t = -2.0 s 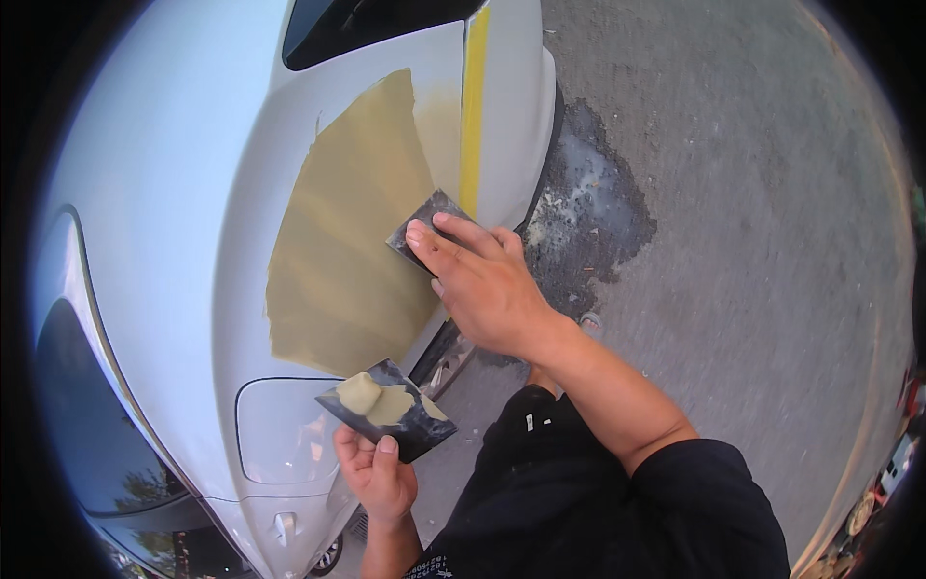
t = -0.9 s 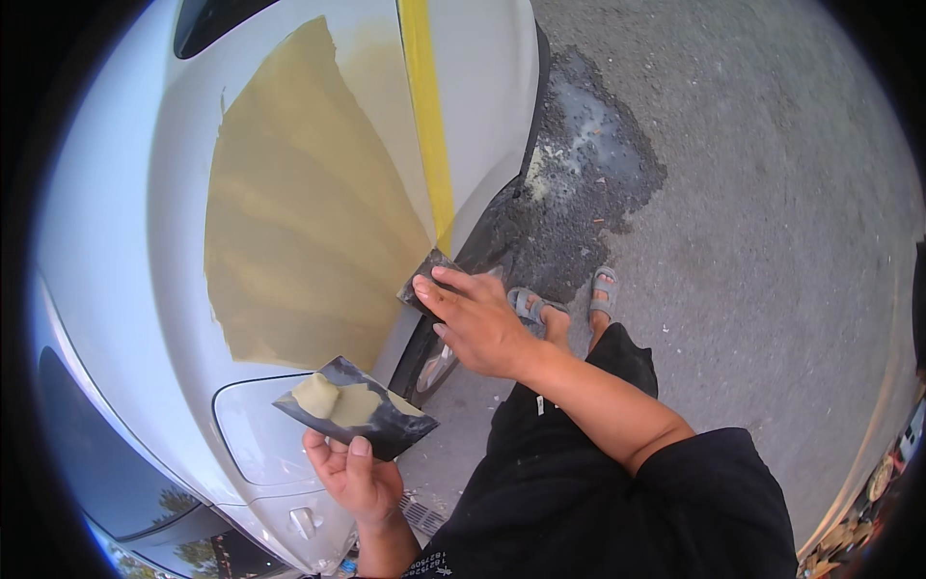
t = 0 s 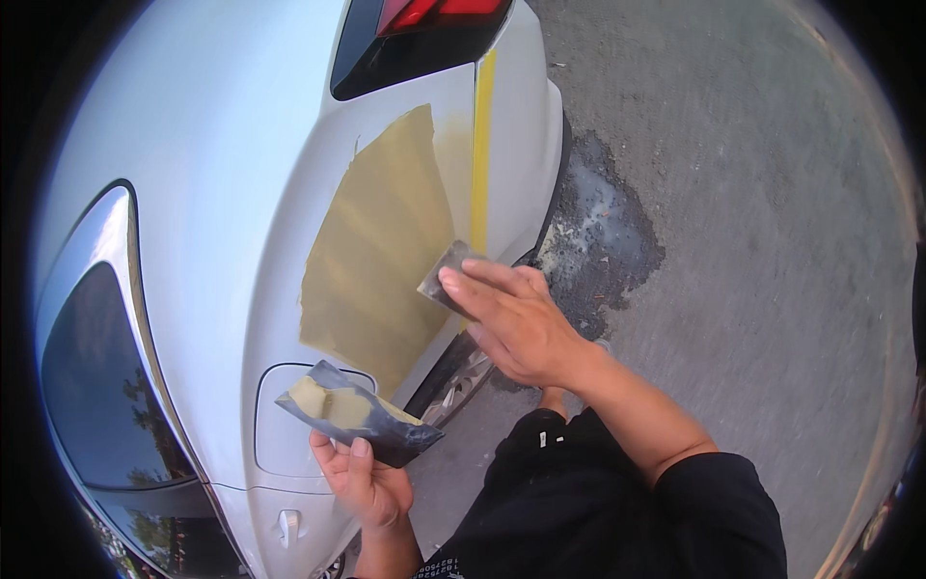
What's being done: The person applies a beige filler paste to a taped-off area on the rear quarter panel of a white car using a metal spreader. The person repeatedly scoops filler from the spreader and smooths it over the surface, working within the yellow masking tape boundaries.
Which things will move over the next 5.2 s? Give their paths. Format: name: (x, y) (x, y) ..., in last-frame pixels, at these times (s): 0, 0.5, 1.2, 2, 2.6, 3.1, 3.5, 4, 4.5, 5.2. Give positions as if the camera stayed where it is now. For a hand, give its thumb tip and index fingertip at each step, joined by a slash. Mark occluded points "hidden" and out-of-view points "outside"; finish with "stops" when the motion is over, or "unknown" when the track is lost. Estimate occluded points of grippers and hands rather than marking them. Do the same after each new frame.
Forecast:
small metal spreader: (463, 282) (425, 164) (474, 254) (466, 223) (464, 293) (457, 326) (449, 433) (457, 138) (448, 265) (469, 426)
dark metal plate with beige filler: (357, 414) (365, 417) (375, 412) (380, 412) (376, 415) (375, 413) (377, 405) (379, 417) (377, 416) (385, 402)
left hand: (362, 441)/(325, 408) (369, 444)/(332, 410) (378, 438)/(341, 402) (382, 437)/(349, 403) (378, 440)/(348, 403) (377, 438)/(347, 399) (377, 432)/(354, 394) (377, 442)/(346, 406) (379, 440)/(346, 402) (388, 431)/(359, 393)
right hand: (483, 330)/(450, 285) (443, 210)/(398, 165) (482, 298)/(456, 249) (478, 260)/(455, 214) (465, 329)/(457, 279) (458, 362)/(450, 315) (477, 455)/(447, 394) (469, 181)/(451, 130) (457, 306)/(437, 258) (494, 435)/(466, 374)

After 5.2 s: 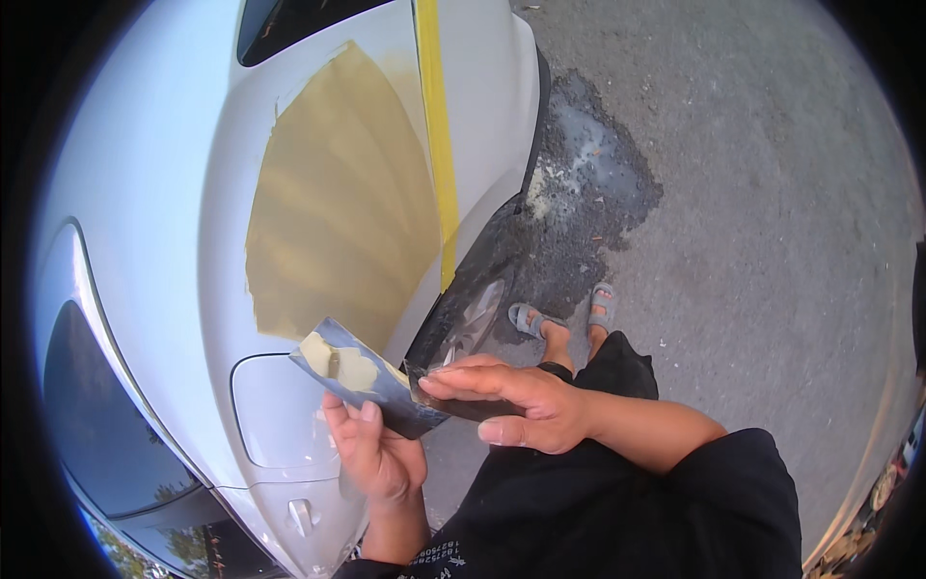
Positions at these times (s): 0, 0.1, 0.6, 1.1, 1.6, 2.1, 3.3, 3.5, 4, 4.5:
small metal spreader: (456, 395) (485, 351) (470, 378) (464, 279) (442, 274) (448, 269) (446, 284) (443, 270) stops
dark metal plate with beige filler: (365, 376) (356, 375) (361, 369) (330, 383) (334, 375) (342, 371) stops
left hand: (371, 408)/(337, 369) (364, 405)/(328, 371) (372, 412)/(329, 380) (333, 416)/(291, 386) (336, 405)/(299, 371) (341, 403)/(305, 364) stops
right hand: (486, 402)/(448, 336) (503, 385)/(473, 333) (489, 415)/(453, 397) (478, 320)/(466, 269) (449, 315)/(438, 269) (454, 308)/(446, 261) (453, 321)/(444, 277) (454, 316)/(443, 270) (453, 313)/(442, 268) (452, 310)/(437, 261)

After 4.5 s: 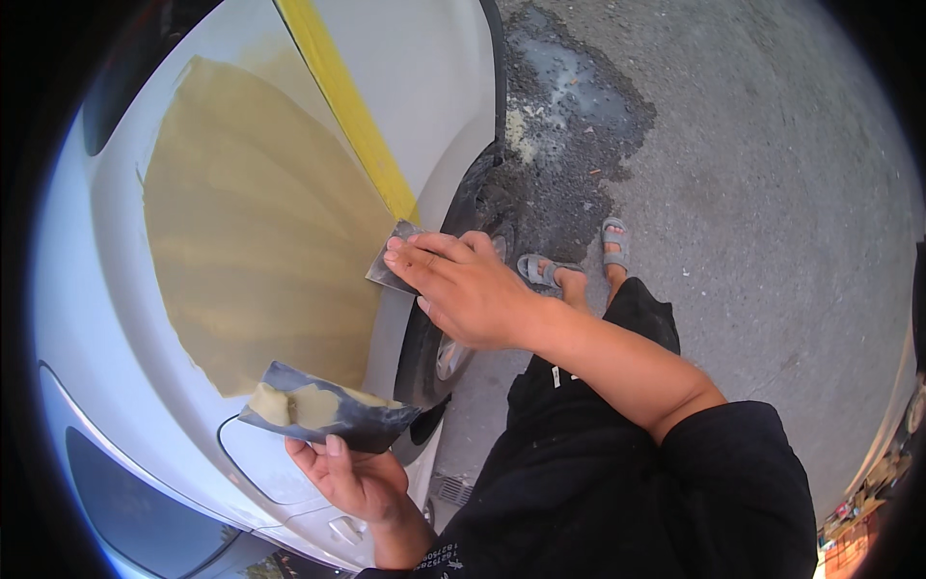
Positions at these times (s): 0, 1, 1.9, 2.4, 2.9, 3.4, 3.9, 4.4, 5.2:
small metal spreader: (407, 261) (449, 334) (416, 275) (418, 265) (427, 259) (432, 332) (446, 255) (401, 276) (399, 372)
dark metal plate with beige filler: (326, 408) (342, 411) (293, 460) (289, 459) (299, 455) (310, 451) (324, 460) (330, 460) (333, 455)
left hand: (333, 444)/(292, 410) (358, 444)/(316, 425) (305, 479)/(267, 469) (301, 476)/(260, 466) unknown
right hand: (433, 304)/(397, 256) (479, 372)/(442, 345) (431, 304)/(399, 298) (435, 294)/(402, 289) (442, 285)/(410, 275) (461, 365)/(430, 331) (446, 293)/(439, 239) (400, 311)/(397, 254) (410, 401)/(390, 352)

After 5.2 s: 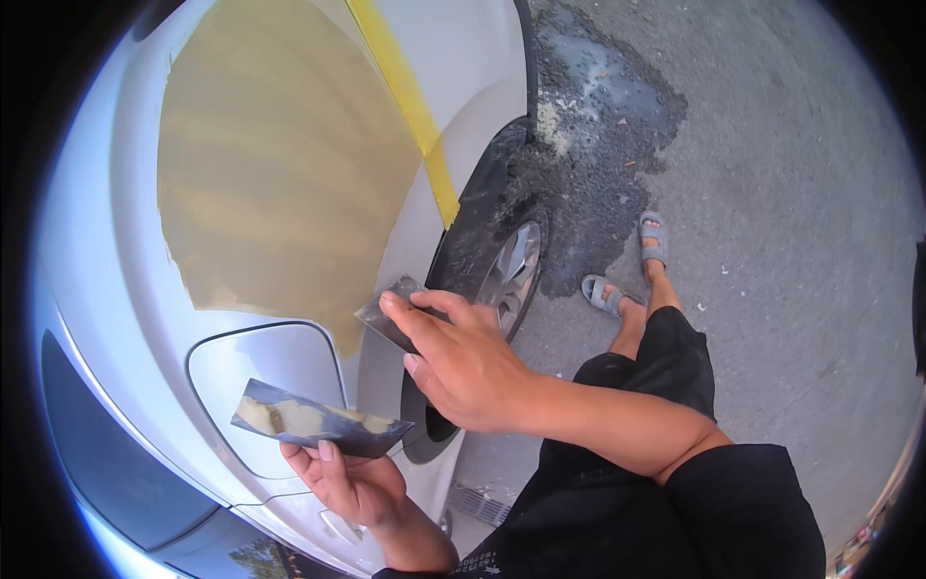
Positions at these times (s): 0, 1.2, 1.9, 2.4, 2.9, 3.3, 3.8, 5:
small metal spreader: (407, 317) (509, 300) (418, 287) (413, 297) (415, 310) (409, 319) (412, 311) (434, 270)
dark metal plate with beige filler: (318, 420) (336, 468) (208, 392) (189, 383) (186, 378) (184, 376) (184, 377) (184, 385)
left hand: (323, 449)/(285, 415) (353, 496)/(303, 485) (213, 436)/(167, 394) (196, 428)/(156, 386) (189, 420)/(149, 382) (188, 420)/(151, 383) (189, 423)/(150, 384) (195, 425)/(154, 386)
right hand: (417, 357)/(397, 290) (538, 347)/(496, 333) (432, 329)/(401, 322) (417, 338)/(396, 332) (425, 351)/(393, 341) (419, 360)/(388, 349) (423, 353)/(392, 342) (440, 311)/(411, 300)

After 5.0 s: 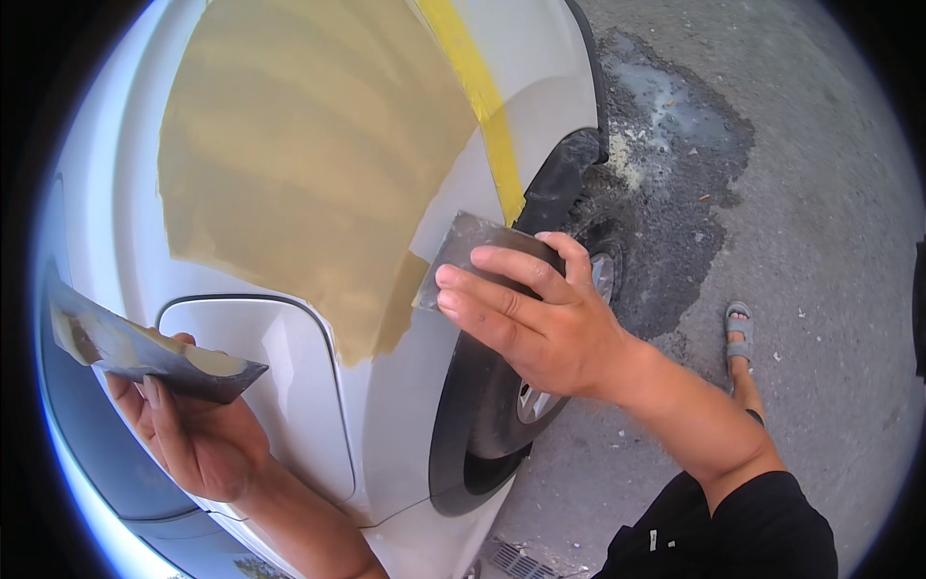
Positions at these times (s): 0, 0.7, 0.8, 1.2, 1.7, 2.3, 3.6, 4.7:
small metal spreader: (485, 266) (478, 212) (483, 228) (481, 198) (489, 194) (511, 206) (455, 280) (464, 334)
left hand: (146, 399)/(119, 342) (149, 409)/(116, 344) (149, 410)/(117, 345) (148, 405)/(115, 347) (155, 416)/(120, 343) (158, 402)/(120, 340) stops
right hand: (489, 325)/(449, 303) (495, 268)/(451, 245) (503, 279)/(460, 257) (504, 250)/(465, 221) (514, 245)/(473, 204) (524, 251)/(488, 211) (470, 340)/(420, 309) (463, 396)/(415, 364)

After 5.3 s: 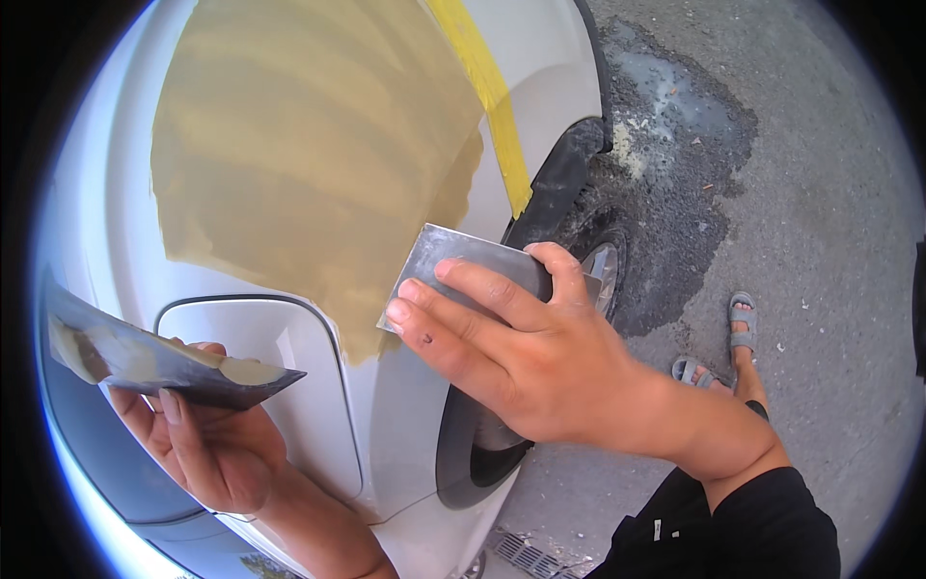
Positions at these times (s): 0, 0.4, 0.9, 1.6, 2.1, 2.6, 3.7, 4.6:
small metal spreader: (462, 284) (474, 260) (488, 239) (493, 198) (509, 184) (468, 480) (531, 249) (509, 198)
dark metal plate with beige filler: (165, 362) (163, 369) (164, 368) (164, 372) (167, 371) (269, 334) (140, 249) (116, 319)
left hand: (164, 417)/(116, 348) (167, 413)/(117, 353) (168, 412)/(118, 354) (169, 408)/(118, 350) (171, 407)/(121, 349) (264, 406)/(223, 320) (132, 363)/(91, 301) (107, 346)/(93, 299)
right hand: (468, 366)/(418, 324) (481, 336)/(439, 294) (494, 301)/(457, 270) (518, 249)/(469, 212) (532, 236)/(487, 190) (551, 549)/(479, 450) (545, 337)/(504, 280) (520, 245)/(495, 199)

